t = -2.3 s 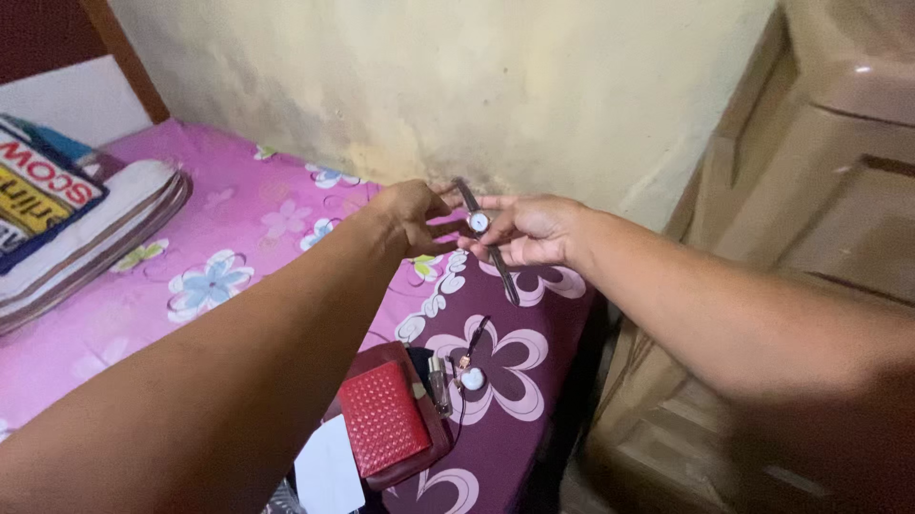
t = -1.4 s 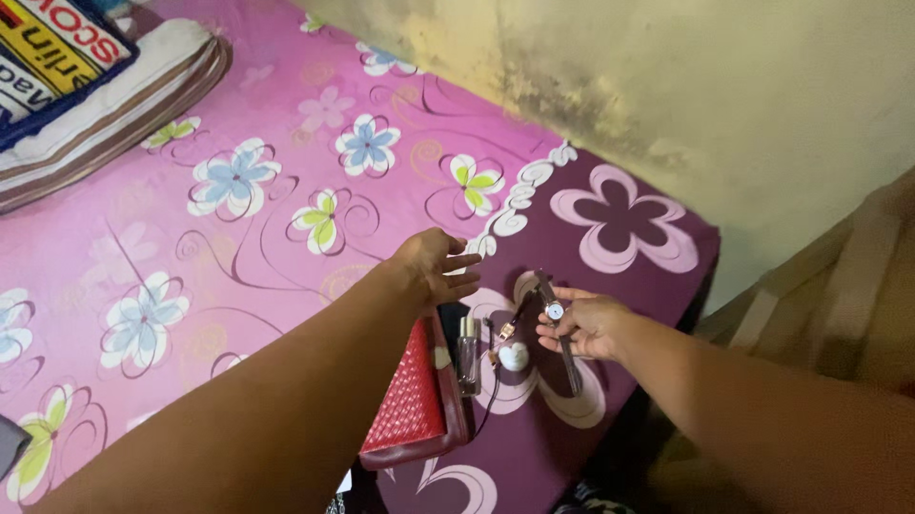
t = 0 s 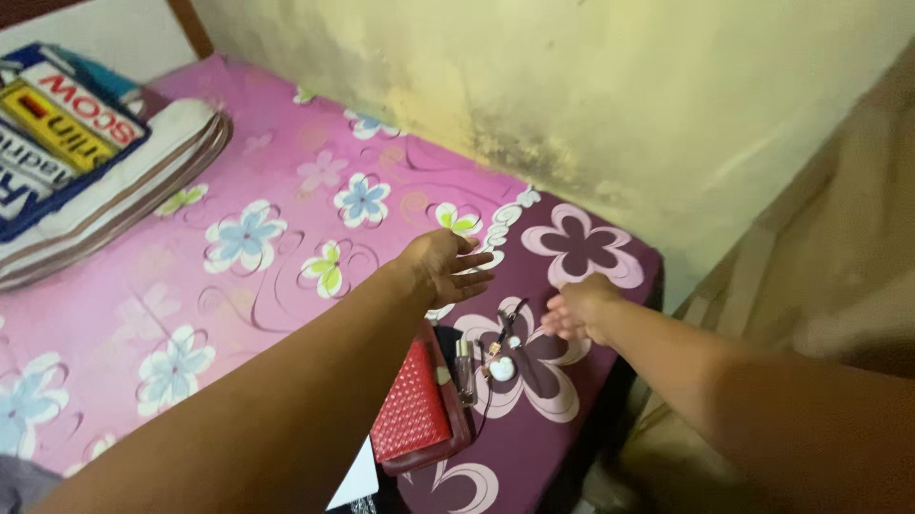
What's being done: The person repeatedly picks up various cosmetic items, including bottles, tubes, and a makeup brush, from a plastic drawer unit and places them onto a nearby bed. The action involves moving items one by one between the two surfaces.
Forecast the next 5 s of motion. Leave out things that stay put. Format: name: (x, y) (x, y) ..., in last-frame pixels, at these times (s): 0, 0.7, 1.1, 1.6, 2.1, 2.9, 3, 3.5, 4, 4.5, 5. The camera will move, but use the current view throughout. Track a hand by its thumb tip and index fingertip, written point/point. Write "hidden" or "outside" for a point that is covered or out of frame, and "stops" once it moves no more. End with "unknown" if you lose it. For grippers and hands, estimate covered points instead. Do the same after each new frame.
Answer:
white cream tube: hidden outside outside outside outside outside outside (536, 181) (504, 309) (490, 369) (491, 388)
left hand: (465, 242)/(480, 246) outside outside outside outside outside outside (481, 190)/(508, 211) (417, 267)/(438, 280) (419, 305)/(437, 313) (431, 316)/(444, 322)
right hand: (563, 287)/(554, 307) outside outside outside outside outside outside (536, 182)/(541, 182) (510, 305)/(516, 304) (494, 373)/(500, 373) (503, 380)/(501, 377)

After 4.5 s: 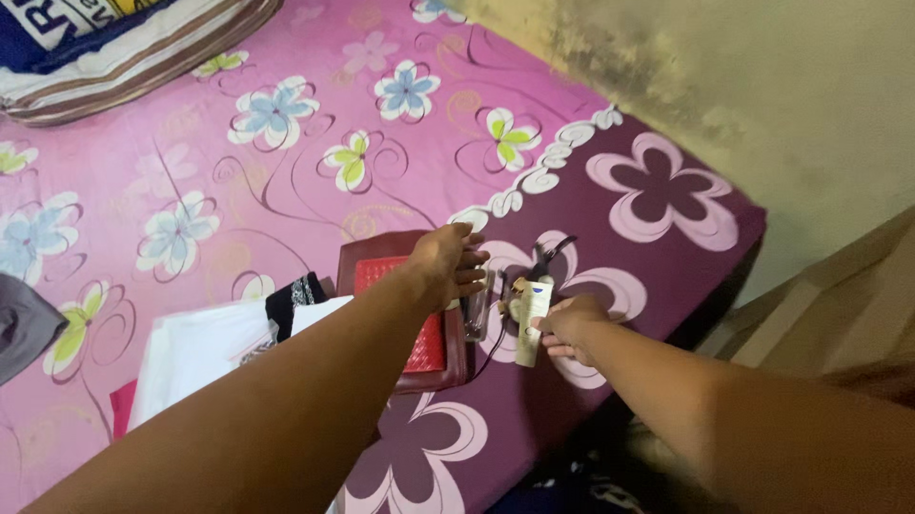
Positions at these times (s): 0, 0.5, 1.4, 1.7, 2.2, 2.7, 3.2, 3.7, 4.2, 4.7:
white cream tube: (533, 321) (516, 339) stops
left hand: (464, 226)/(482, 240) (475, 242)/(488, 253) outside outside unknown
right hand: (534, 324)/(540, 325) (540, 332)/(538, 328) outside unknown

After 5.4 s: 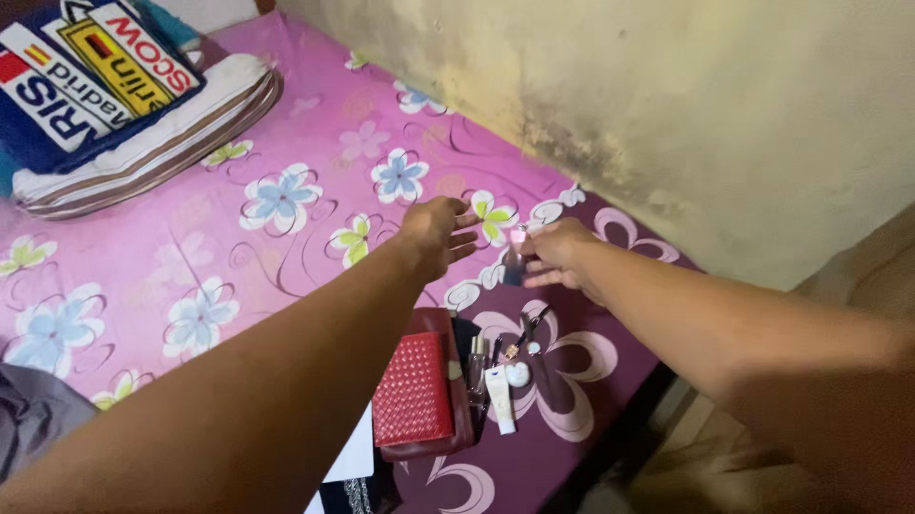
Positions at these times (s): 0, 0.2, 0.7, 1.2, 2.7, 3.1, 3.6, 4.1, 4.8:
pink and blue gradient lip gloss: (515, 257) (518, 284) (516, 316) (499, 323) stops
left hand: (458, 203)/(466, 205) (463, 233)/(473, 236) (467, 279)/(473, 282) (463, 285)/(471, 288) outside unknown
right hand: (519, 243)/(519, 241) (520, 275)/(525, 272) (514, 308)/(522, 311) (517, 313)/(523, 318) outside unknown

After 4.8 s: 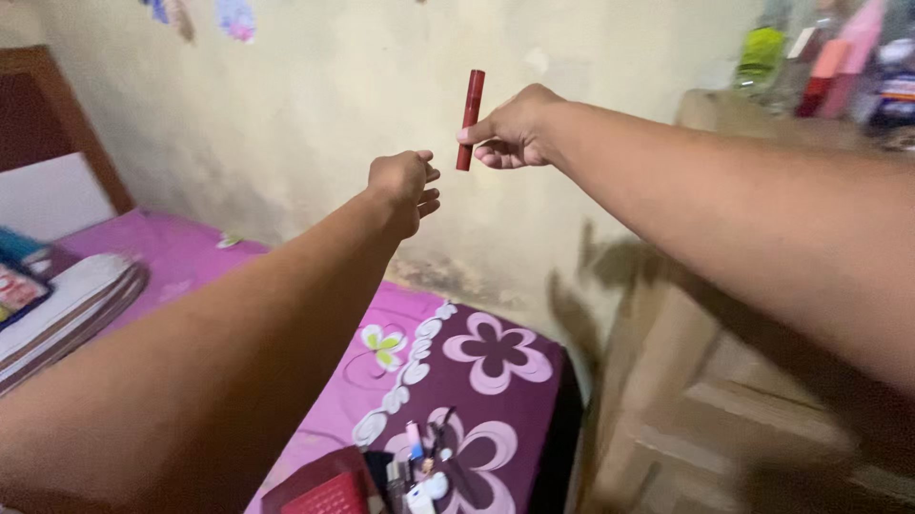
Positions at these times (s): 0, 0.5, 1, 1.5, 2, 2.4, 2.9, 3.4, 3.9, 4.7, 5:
slim dark red lipstick: (469, 120) (365, 224) (357, 315) (407, 382) (452, 424) (431, 437) stops
left hand: (415, 162)/(432, 159) (323, 232)/(340, 228) (304, 317)/(314, 307) (335, 362)/(344, 360) (363, 393)/(370, 395) (360, 398)/(369, 398) (379, 325)/(386, 330) (451, 210)/(465, 202) (660, 83)/(672, 74) (709, 84)/(717, 84) (715, 81)/(722, 84)
right hand: (461, 137)/(472, 135) (361, 239)/(372, 236) (349, 327)/(360, 327) (405, 392)/(412, 392) (452, 433)/(460, 432) (453, 430)/(458, 432) (425, 348)/(426, 347) (483, 173)/(482, 176) (761, 49)/(770, 48) (789, 107)/(788, 108) (791, 99)/(793, 102)

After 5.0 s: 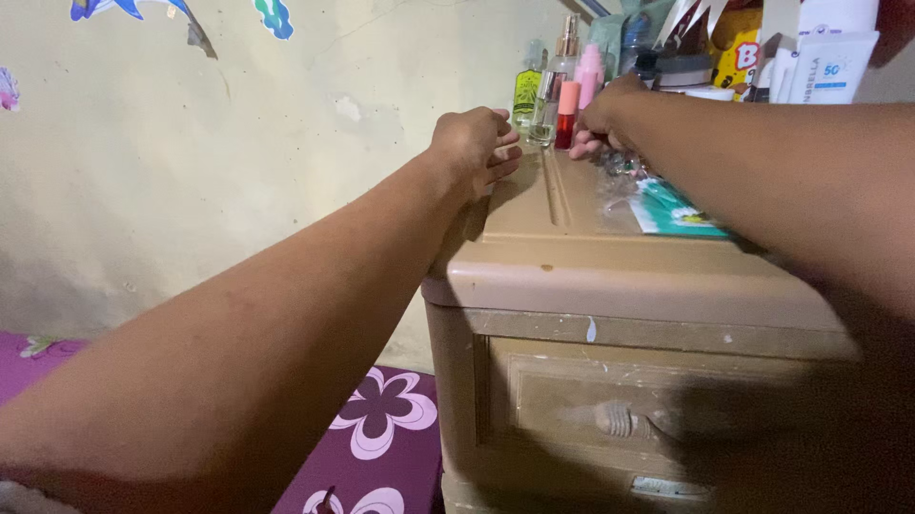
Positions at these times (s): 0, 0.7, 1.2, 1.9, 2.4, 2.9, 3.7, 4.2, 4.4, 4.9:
pink lip gloss tube: hidden (515, 66) (271, 196) (234, 436) (297, 503) outside outside stops
left hand: (497, 120)/(507, 121) (450, 124)/(462, 117) (272, 242)/(289, 235) (170, 451)/(189, 444) outside outside (228, 474)/(243, 471) (280, 304)/(294, 300) (346, 248)/(358, 249) (471, 151)/(481, 148)
right hand: (576, 126)/(578, 128) (506, 73)/(524, 79) (267, 204)/(280, 206) (230, 443)/(242, 446) (297, 510)/(303, 510) outside (302, 465)/(297, 460) (292, 293)/(290, 303) (336, 232)/(328, 238) (538, 100)/(552, 90)

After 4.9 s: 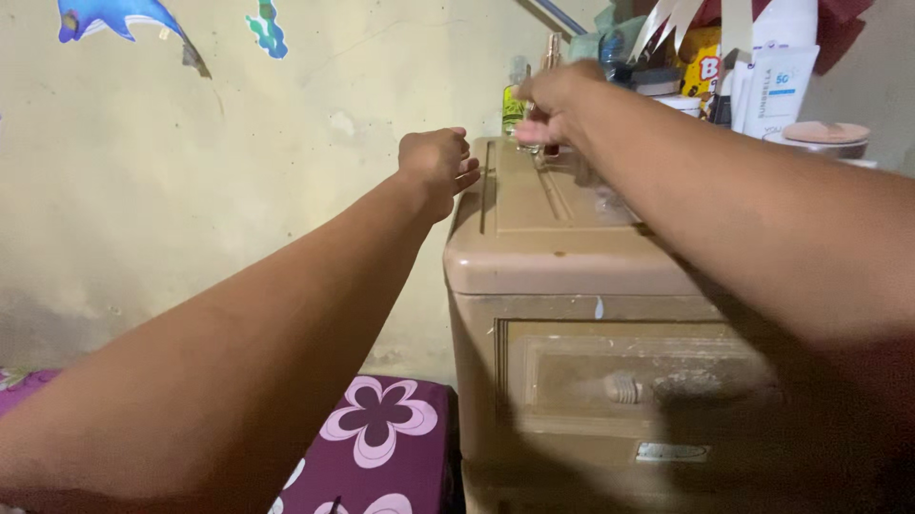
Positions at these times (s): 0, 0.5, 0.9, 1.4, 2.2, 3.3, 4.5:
red lip tint with peach cap: (549, 130) (549, 130) (551, 124) (552, 124) (485, 119) (174, 369) outside
left hand: (456, 139)/(465, 137) (475, 143)/(484, 139) (480, 141)/(486, 149) (482, 147)/(488, 149) (443, 148)/(450, 154) (124, 384)/(133, 382) outside
right hand: (516, 92)/(529, 83) (551, 139)/(576, 111) (547, 138)/(557, 125) (544, 134)/(555, 129) (474, 116)/(493, 125) (174, 373)/(193, 386) outside

